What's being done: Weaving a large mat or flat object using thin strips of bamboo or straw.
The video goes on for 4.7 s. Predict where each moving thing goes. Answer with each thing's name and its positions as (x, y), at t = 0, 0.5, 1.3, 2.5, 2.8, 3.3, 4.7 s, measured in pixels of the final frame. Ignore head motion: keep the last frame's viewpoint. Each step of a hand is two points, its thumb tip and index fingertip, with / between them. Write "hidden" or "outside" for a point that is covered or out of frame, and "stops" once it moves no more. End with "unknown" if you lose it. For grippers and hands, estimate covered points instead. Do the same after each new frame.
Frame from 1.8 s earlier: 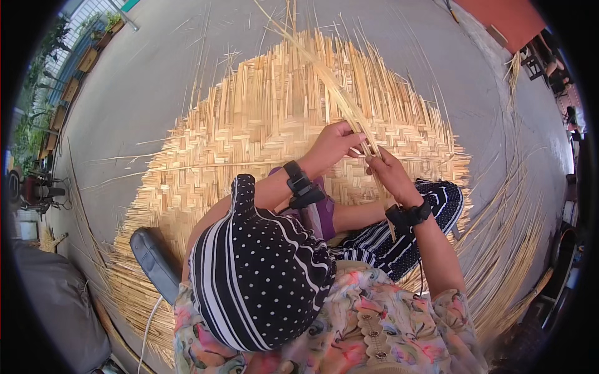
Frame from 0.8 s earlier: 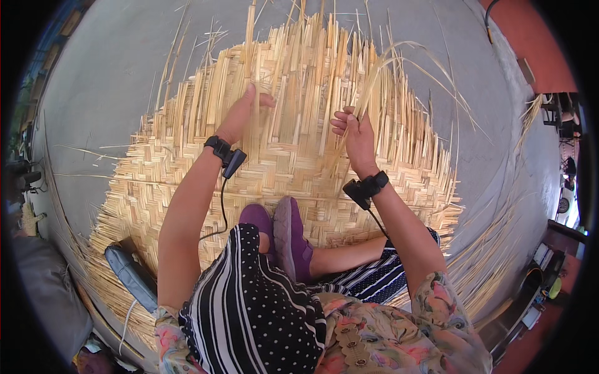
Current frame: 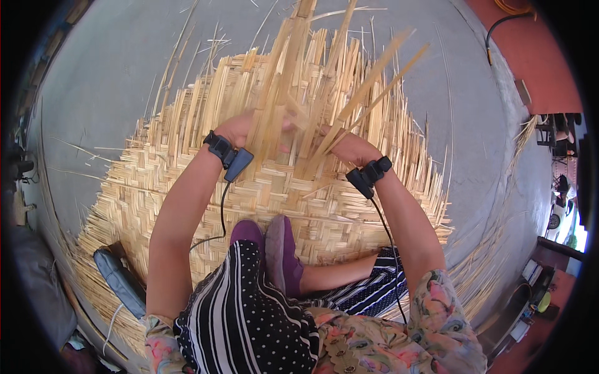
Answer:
bunch of long thin bamboo strips: (314, 126) (264, 132) (260, 138) (312, 157) (282, 153) (269, 151) (323, 151)
left hand: (288, 116)/(297, 113) (228, 135)/(229, 130) (227, 117)/(229, 116) (221, 136)/(222, 135) (210, 130)/(213, 130) (217, 132)/(216, 129) (322, 137)/(331, 143)
right hand: (313, 141)/(308, 132) (321, 145)/(322, 142) (321, 141)/(321, 141) (334, 160)/(337, 159) (338, 162)/(342, 162) (330, 161)/(337, 162) (361, 145)/(365, 141)

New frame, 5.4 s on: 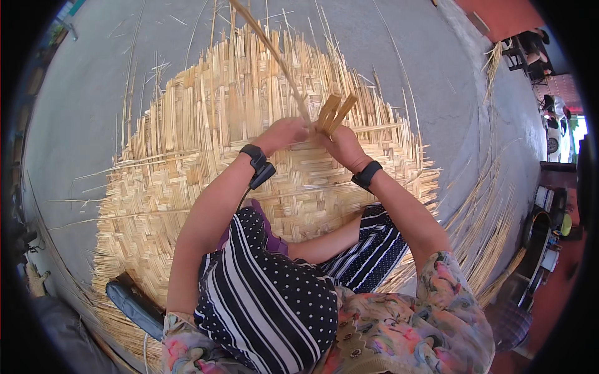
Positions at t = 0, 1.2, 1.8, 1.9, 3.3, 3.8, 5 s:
bunch of long thin bamboo strips: (304, 126) (282, 141) (290, 140) (290, 140) (314, 123) (313, 144) (347, 144)
left hand: (301, 118)/(301, 120) (250, 141)/(248, 131) (259, 166)/(251, 136) (260, 166)/(252, 135) (326, 124)/(329, 129) (340, 119)/(339, 125) (352, 151)/(356, 150)
right hand: (319, 137)/(319, 126) (331, 141)/(336, 136) (337, 136)/(339, 132) (338, 136)/(340, 133) (340, 111)/(335, 108) (346, 136)/(344, 129) (374, 114)/(370, 119)

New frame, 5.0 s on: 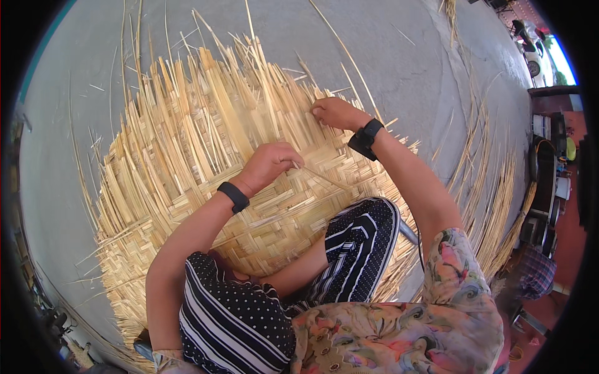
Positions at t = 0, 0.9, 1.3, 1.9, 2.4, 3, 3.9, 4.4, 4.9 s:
bunch of long thin bamboo strips: (285, 161) (292, 159) (293, 158) (274, 159) (259, 161) (259, 158) (263, 153) (294, 151) (292, 147)
left hand: (293, 167)/(298, 165) (298, 161)/(300, 159) (298, 160)/(300, 157) (303, 141)/(297, 144) (270, 158)/(268, 138) (278, 187)/(265, 156) (276, 177)/(276, 150) (338, 145)/(341, 143) (337, 130)/(333, 132)
right hand: (312, 110)/(312, 116) (307, 129)/(306, 122) (308, 138)/(305, 127) (318, 130)/(310, 115) (371, 118)/(370, 105) (335, 130)/(341, 127) (348, 130)/(350, 125) (347, 91)/(358, 95) (340, 115)/(340, 105)

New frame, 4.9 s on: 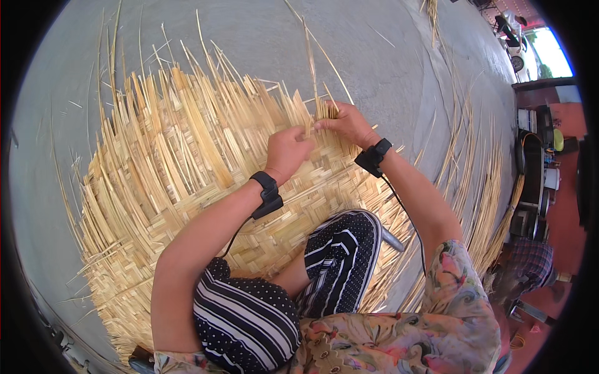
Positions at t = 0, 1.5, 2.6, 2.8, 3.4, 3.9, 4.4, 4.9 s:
bunch of long thin bamboo strips: (267, 161) (157, 220) stops
left hand: (312, 142)/(308, 143) (269, 114)/(267, 109) (267, 116)/(269, 106) (268, 115)/(264, 109) (188, 210)/(188, 191) (107, 372)/(101, 357) unknown
right hand: (314, 126)/(315, 115) (276, 131)/(280, 121) (280, 140)/(282, 127) (282, 144)/(289, 130) (350, 122)/(346, 112) (384, 222)/(387, 206) (442, 269)/(409, 246) outside

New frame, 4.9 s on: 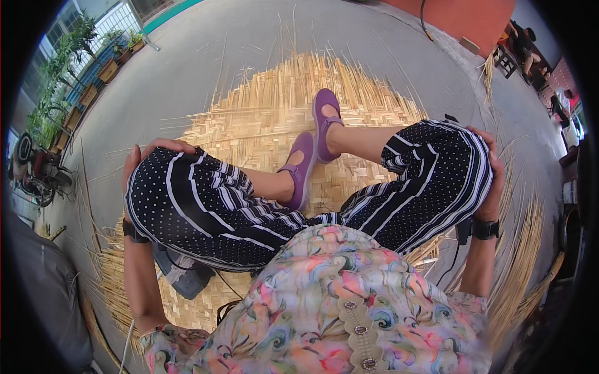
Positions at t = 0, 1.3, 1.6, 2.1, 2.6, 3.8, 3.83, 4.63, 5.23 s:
bunch of long thin bamboo strips: (285, 112) (285, 112) (285, 112) (270, 113) (267, 111) (265, 110) (264, 109) (267, 98) (264, 103)
left hand: (135, 140)/(180, 147) (225, 90)/(229, 94) (234, 116)/(237, 119) (252, 114)/(252, 113) (256, 111)/(252, 113) (261, 112)/(259, 111) (260, 111)/(259, 110) (263, 106)/(258, 109) (264, 108)/(258, 107)
right hand: (494, 150)/(470, 127) (295, 36)/(296, 38) (278, 94)/(278, 95) (265, 110)/(264, 110) (263, 107)/(264, 106) (266, 111)/(268, 110) (265, 110)/(267, 109) (269, 103)/(269, 100) (270, 104)/(267, 101)

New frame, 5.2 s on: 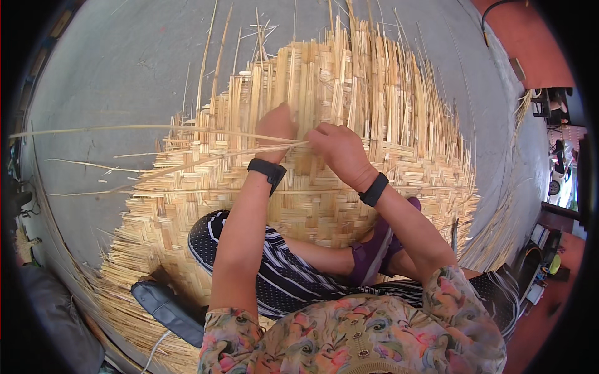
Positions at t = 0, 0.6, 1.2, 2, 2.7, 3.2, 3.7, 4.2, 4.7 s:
bunch of long thin bamboo strips: (309, 141) (325, 117) (295, 137) stops
left hand: (294, 122)/(285, 119) (294, 125)/(294, 115) (275, 134)/(275, 129) (300, 87)/(296, 78) (300, 83)/(300, 71) (286, 181)/(281, 178) (295, 181)/(295, 190) (288, 193)/(293, 197) (290, 197)/(293, 199)
right hand: (320, 145)/(316, 138) (321, 120)/(328, 122) (310, 110)/(314, 102) (301, 105)/(305, 103) (295, 103)/(296, 99) (293, 110)/(298, 107) (292, 119)/(298, 113) (292, 119)/(302, 117) (292, 133)/(298, 126)

